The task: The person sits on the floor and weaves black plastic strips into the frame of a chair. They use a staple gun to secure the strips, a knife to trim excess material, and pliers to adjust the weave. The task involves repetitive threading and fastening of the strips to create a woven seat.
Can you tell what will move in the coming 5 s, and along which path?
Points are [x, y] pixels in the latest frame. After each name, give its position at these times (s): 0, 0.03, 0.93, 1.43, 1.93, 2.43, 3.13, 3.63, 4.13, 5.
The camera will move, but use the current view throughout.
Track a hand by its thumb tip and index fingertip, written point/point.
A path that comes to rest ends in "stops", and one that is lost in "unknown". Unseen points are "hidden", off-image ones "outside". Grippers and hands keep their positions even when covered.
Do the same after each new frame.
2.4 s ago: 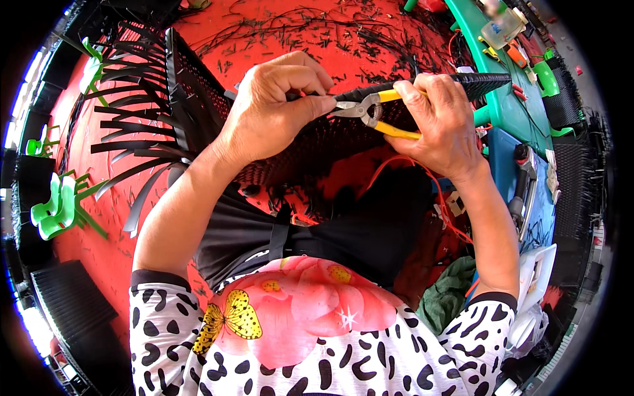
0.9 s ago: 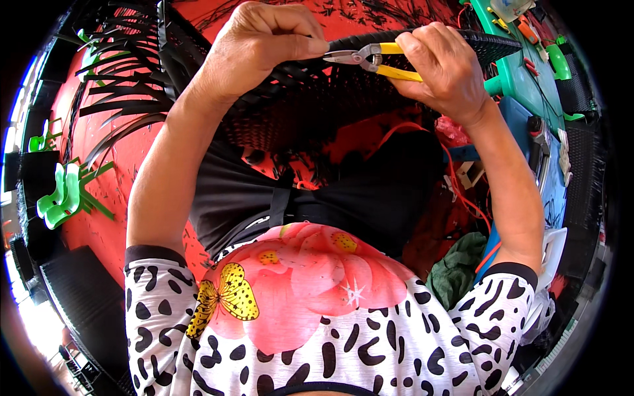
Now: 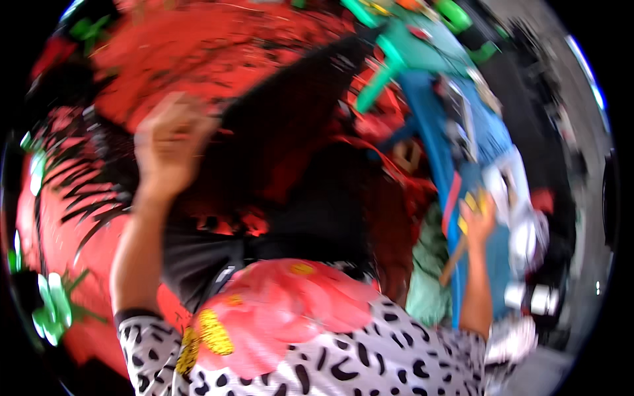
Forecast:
black woven chair frame: [253, 144] [233, 149] [240, 177] [245, 169] [242, 165] [238, 167] [243, 172] [233, 177] [222, 191] [235, 149]
left hand: [209, 121]/[206, 129] [221, 132]/[215, 139] [239, 243]/[232, 236] [127, 250]/[127, 249] [149, 235]/[148, 233] [161, 185]/[164, 177] [150, 186]/[158, 175] [165, 194]/[164, 179] [181, 202]/[156, 169] [175, 157]/[168, 153]
right hand: [463, 205]/[483, 194] [470, 210]/[486, 202] [378, 123]/[387, 84] [295, 84]/[297, 71] [300, 80]/[297, 71] [357, 32]/[279, 24] unknown

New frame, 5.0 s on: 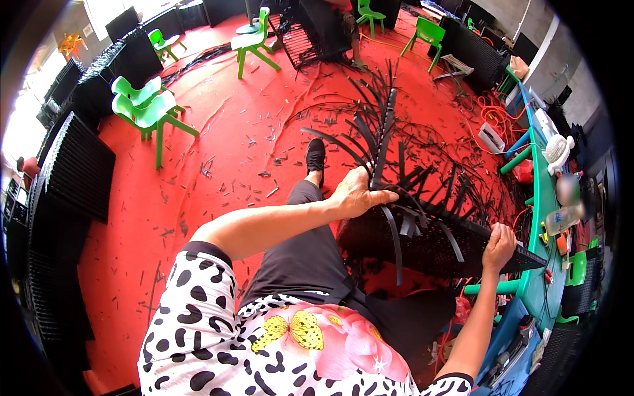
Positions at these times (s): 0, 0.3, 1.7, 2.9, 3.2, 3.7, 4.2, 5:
black woven chair frame: [416, 230] [407, 213] [411, 211] [407, 216] [416, 215] [419, 215] [419, 226] [410, 233]
left hand: [393, 196]/[385, 185] [395, 199]/[384, 169] [254, 236]/[250, 230] [356, 265]/[366, 254] [383, 284]/[392, 278] [432, 239]/[441, 234] [446, 204]/[442, 198] [445, 230]/[441, 210]
right hand: [497, 225]/[496, 229] [504, 232]/[501, 232] [505, 225]/[502, 223] [490, 222]/[498, 213] [448, 209]/[457, 195] [458, 198]/[459, 196] [458, 205]/[459, 201] [491, 216]/[474, 235]

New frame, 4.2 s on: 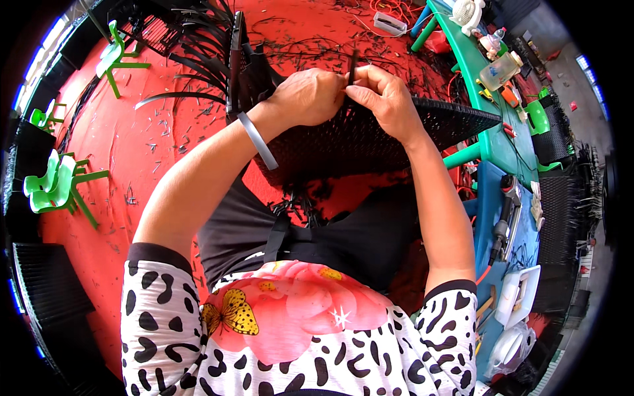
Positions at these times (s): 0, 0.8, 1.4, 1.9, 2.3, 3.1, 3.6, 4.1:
black woven chair frame: [317, 134] [312, 146] [309, 153] [315, 149] [321, 144] [289, 188] [290, 183] [301, 162]
left hand: [338, 97]/[331, 93] [351, 123]/[334, 105] [347, 136]/[334, 125] [339, 136]/[341, 122] [330, 131]/[350, 115] [334, 227]/[354, 202] [334, 225]/[353, 200] [332, 171]/[352, 153]
right hand: [347, 90]/[349, 85] [390, 82]/[381, 113] [351, 58]/[353, 92] [329, 79]/[347, 95] [331, 79]/[351, 91] [363, 192]/[346, 178] [364, 187]/[348, 170] [359, 122]/[347, 111]

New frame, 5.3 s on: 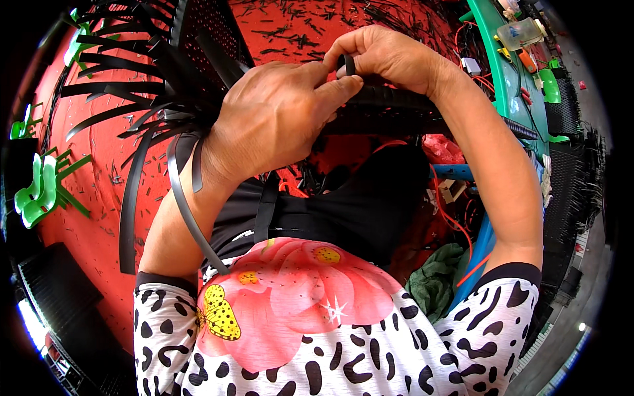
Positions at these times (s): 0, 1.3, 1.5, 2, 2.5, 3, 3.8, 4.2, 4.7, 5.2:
black woven chair frame: [287, 104] [294, 112] [294, 112] [297, 116] [293, 116] [288, 126] [318, 105] [321, 102] [334, 111] [357, 74]
left hand: [320, 115]/[354, 79] [327, 116]/[354, 83] [324, 112]/[350, 79] [320, 94]/[335, 69] [326, 104]/[335, 73] [336, 96]/[327, 83] [332, 63]/[336, 40] [329, 54]/[334, 40] [337, 65]/[335, 49] [346, 29]/[343, 15]
right hand: [349, 76]/[327, 75] [348, 88]/[320, 82] [350, 66]/[333, 53] [334, 98]/[341, 81] [382, 114]/[377, 117] [365, 59]/[361, 64] [321, 20]/[329, 24] [327, 19]/[336, 19] [424, 90]/[440, 68] [420, 54]/[435, 35]

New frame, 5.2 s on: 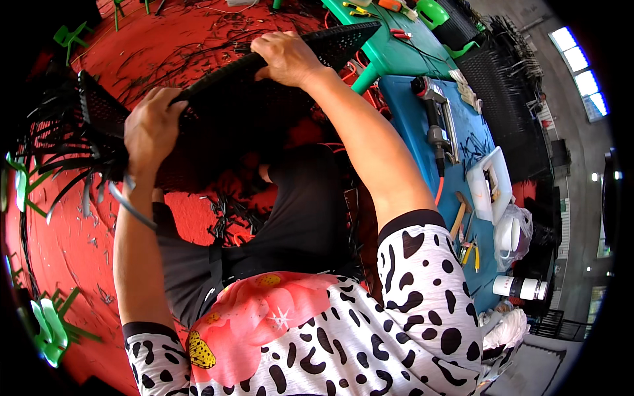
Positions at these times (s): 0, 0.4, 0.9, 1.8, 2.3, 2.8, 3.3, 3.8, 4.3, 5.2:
black woven chair frame: [213, 124] [188, 138] [164, 154] [177, 161] [185, 169] [187, 173] [188, 174] [188, 167] [181, 161] [212, 112]
gray pneumatic staple gun: [438, 119] [430, 96] [429, 102] [186, 106] [188, 142] [198, 139] [212, 139] [236, 100] [430, 92] [423, 108]
orange air hose: [383, 181] [383, 181] [378, 181] [236, 167] [229, 185] [222, 188] [225, 190] [221, 196] [382, 193] [387, 198]
left hand: [182, 100]/[176, 90] [165, 122]/[160, 111] [170, 132]/[162, 119] [177, 125]/[180, 109] [185, 136]/[194, 118] [185, 137]/[195, 120] [189, 135]/[194, 130] [184, 135]/[192, 122] [182, 132]/[185, 120] [127, 86]/[123, 67]
right hand: [258, 72]/[259, 49] [416, 102]/[435, 97] [426, 112]/[438, 115] [268, 144]/[261, 118] [252, 178]/[248, 156] [255, 174]/[257, 158] [261, 180]/[273, 177] [292, 123]/[306, 122] [425, 105]/[432, 100] [482, 225]/[491, 224]

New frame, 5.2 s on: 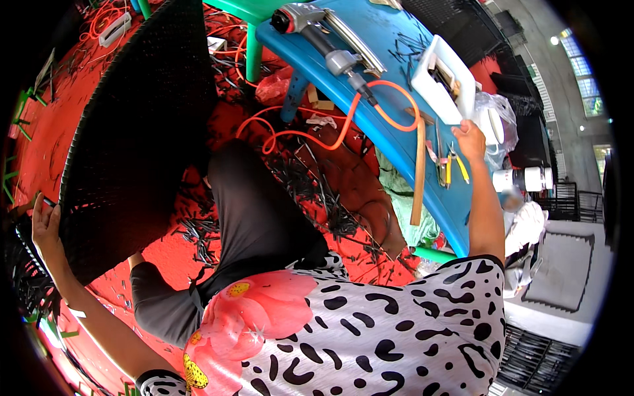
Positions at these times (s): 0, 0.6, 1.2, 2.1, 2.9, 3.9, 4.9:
black woven chair frame: [124, 168] [100, 218] [99, 238] [91, 265] [96, 253] [98, 244] [120, 253]
yellow-handled snips: [455, 163] [484, 164] [83, 182] [215, 92] hidden hidden hidden
left hand: [53, 206]/[42, 193] [64, 195]/[47, 180] [69, 205]/[70, 204] [66, 240]/[73, 233] [50, 251]/[45, 209] [64, 211]/[42, 201] [115, 223]/[103, 229]
right hand: [452, 127]/[462, 122] [492, 150]/[490, 149] [111, 167]/[87, 146] [253, 78]/[244, 53] [93, 225]/[76, 215] [89, 215]/[94, 209] [71, 233]/[82, 236]

